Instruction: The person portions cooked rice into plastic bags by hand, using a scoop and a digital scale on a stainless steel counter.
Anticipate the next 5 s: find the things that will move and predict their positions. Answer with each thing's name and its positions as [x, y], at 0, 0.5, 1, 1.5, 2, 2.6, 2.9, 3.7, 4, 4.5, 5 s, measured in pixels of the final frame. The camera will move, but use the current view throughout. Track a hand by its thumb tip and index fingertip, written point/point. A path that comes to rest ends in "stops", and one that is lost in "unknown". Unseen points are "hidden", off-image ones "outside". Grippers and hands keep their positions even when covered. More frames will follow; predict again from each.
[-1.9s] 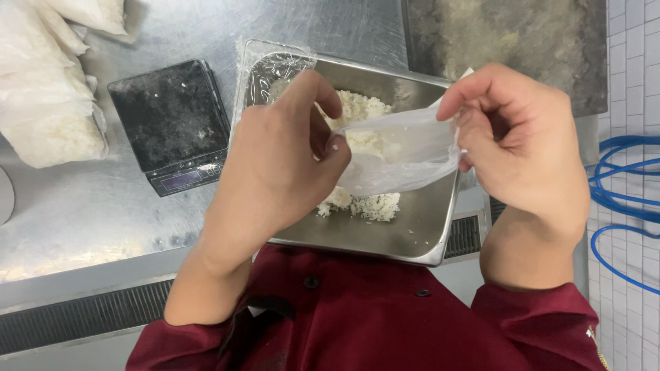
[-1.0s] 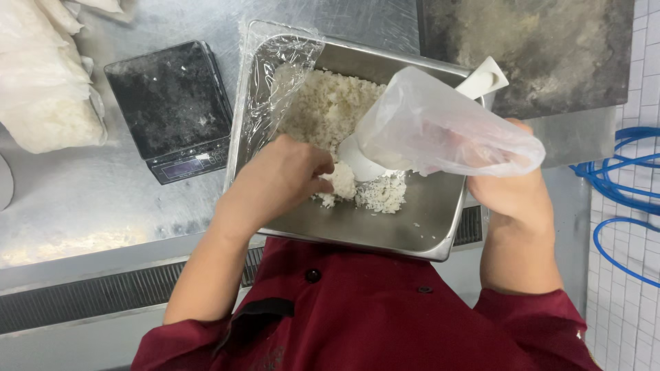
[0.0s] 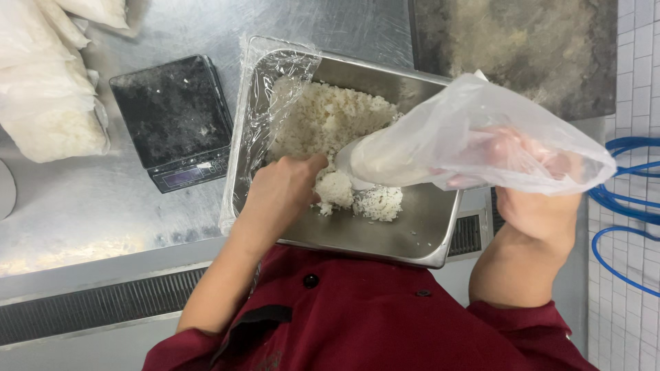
clear plastic bag of rice: [449, 142] [426, 158] [416, 173] [374, 201] [357, 98] [349, 106] [334, 110] [407, 158] [393, 152] [374, 119] [366, 117]
left hand: [316, 193]/[316, 169] [355, 202]/[370, 133] [364, 204]/[370, 140] [339, 173]/[342, 155] [352, 168]/[332, 112] [327, 141]/[329, 119] [312, 140]/[313, 118] [384, 182]/[368, 127] [354, 171]/[361, 139] [343, 155]/[344, 132] [363, 185]/[339, 137]
right hand: [490, 153]/[481, 130] [473, 167]/[454, 147] [379, 165]/[377, 139] [371, 172]/[364, 136] [371, 172]/[370, 133] [410, 149]/[407, 146] [423, 179]/[415, 179] [382, 187]/[388, 160] [367, 170]/[370, 140] [375, 198]/[368, 154] [383, 158]/[379, 158]

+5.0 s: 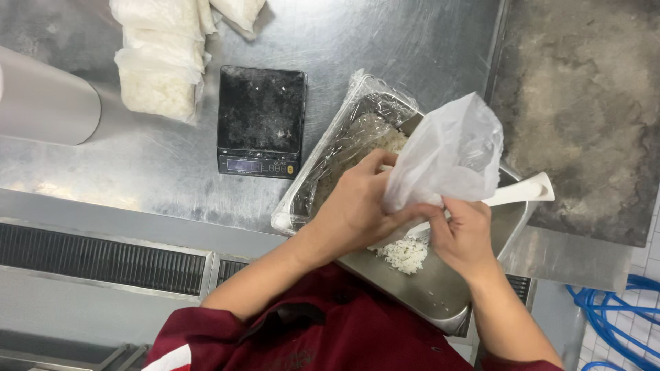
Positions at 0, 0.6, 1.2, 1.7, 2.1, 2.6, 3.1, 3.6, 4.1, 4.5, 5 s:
clear plastic bag of rice: [435, 165] [416, 201] [423, 217] [408, 199] [439, 179] [432, 217] [404, 152] [411, 162] [220, 99] [229, 96] [231, 113]
left hand: [426, 217]/[419, 172] [405, 210]/[411, 189] [401, 212]/[423, 181] [397, 187]/[428, 157] [407, 190]/[401, 188] [415, 252]/[436, 198] [398, 181]/[411, 165] [392, 199]/[404, 182] [213, 99]/[208, 81] [223, 100]/[221, 90] [164, 143]/[92, 133]
right hand: [429, 205]/[424, 203] [454, 209]/[464, 184] [461, 209]/[453, 191] [417, 214]/[410, 182] [441, 204]/[436, 176] [465, 223]/[460, 192] [461, 181]/[456, 175] [428, 220]/[421, 194] [465, 236]/[462, 206] [469, 236]/[465, 210] [487, 233]/[476, 228]

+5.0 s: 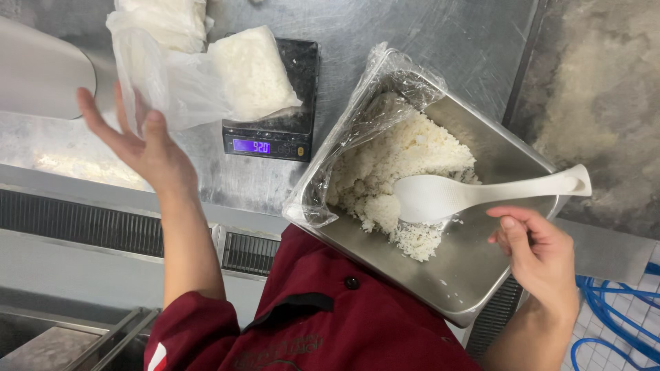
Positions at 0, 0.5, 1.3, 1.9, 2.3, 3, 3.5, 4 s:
clear plastic bag of rice: [229, 78] [229, 78] [229, 78] [227, 80] [233, 128] [492, 191] [441, 193] [447, 201]
white plastic rice scoop: [470, 195] [470, 195] [470, 195] [475, 209] [476, 212] [514, 241] [590, 210] [611, 214]
left hand: [161, 112]/[82, 97] [87, 157]/[93, 142] [121, 130]/[97, 81] [148, 49]/[164, 51] [213, 47]/[240, 48] [506, 132]/[570, 131] [448, 177]/[470, 160] [447, 144]/[460, 175]
right hand: [503, 220]/[492, 213] [523, 221]/[504, 204] [545, 224]/[539, 220] [510, 220]/[517, 211] [504, 229]/[502, 222] [513, 233]/[518, 231] [640, 253]/[638, 239] [651, 290]/outside

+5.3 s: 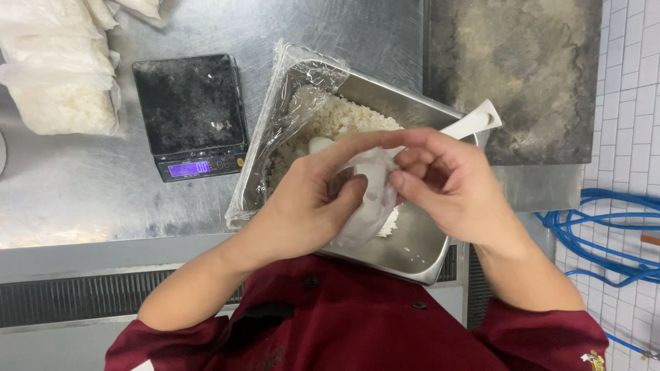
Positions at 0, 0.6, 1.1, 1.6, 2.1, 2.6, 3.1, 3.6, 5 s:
clear plastic bag of rice: [366, 191] [399, 158] [363, 155] [469, 152] [458, 141] [426, 110] [112, 95] [169, 104] [166, 105]
left hand: [356, 177]/[393, 143] [384, 158]/[398, 121] [373, 200]/[394, 141] [370, 205]/[350, 198] [383, 174]/[403, 143] [356, 183]/[359, 120] [24, 109]/[61, 82] [164, 119]/[138, 96] outside/[9, 168]
right hand: [393, 182]/[384, 136] [495, 175]/[477, 86] [360, 193]/[348, 170] [528, 154]/[520, 118] [456, 154]/[446, 104] [380, 161]/[370, 156] [472, 149]/[457, 128] [460, 183]/[451, 176] [408, 257]/[408, 212]

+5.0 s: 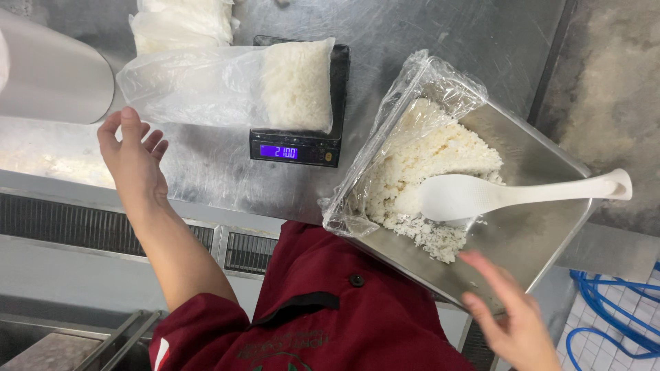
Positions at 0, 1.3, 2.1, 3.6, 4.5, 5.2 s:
clear plastic bag of rice: [268, 87] [401, 171] [422, 209] [404, 169] [272, 139] [161, 13]
left hand: [121, 110]/[123, 114] [422, 260]/[453, 249] [420, 298]/[437, 291] [358, 176]/[394, 159] [270, 181]/[245, 140] outside
right hand: [477, 291]/[489, 248] [450, 229]/[412, 178] [399, 222]/[399, 166] [410, 189]/[444, 131] [286, 151]/[300, 119] [308, 70]/[301, 63]

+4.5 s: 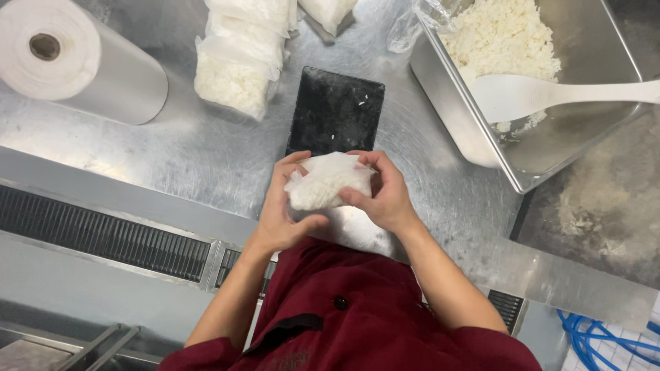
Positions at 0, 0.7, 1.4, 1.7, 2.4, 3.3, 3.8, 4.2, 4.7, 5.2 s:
clear plastic bag of rice: [330, 181] [235, 47] [231, 38] stops
white roll of plastic bags: [82, 64] [82, 64] [82, 64] [82, 64] [82, 64] [82, 64] [200, 77] [186, 103] [176, 107] [188, 124]
left hand: [322, 220]/[302, 178] [219, 19]/[218, 18] [205, 77]/[213, 85] [230, 148]/[239, 154] [543, 109]/[551, 92] [466, 194]/[432, 203] [166, 106]/[76, 29] [175, 103]/[128, 40] [154, 111]/[81, 23] [120, 90]/[87, 43]
right hand: [340, 193]/[354, 164] [359, 117]/[354, 110] [344, 167]/[332, 154] [352, 121]/[348, 115] [547, 123]/[544, 111] unknown

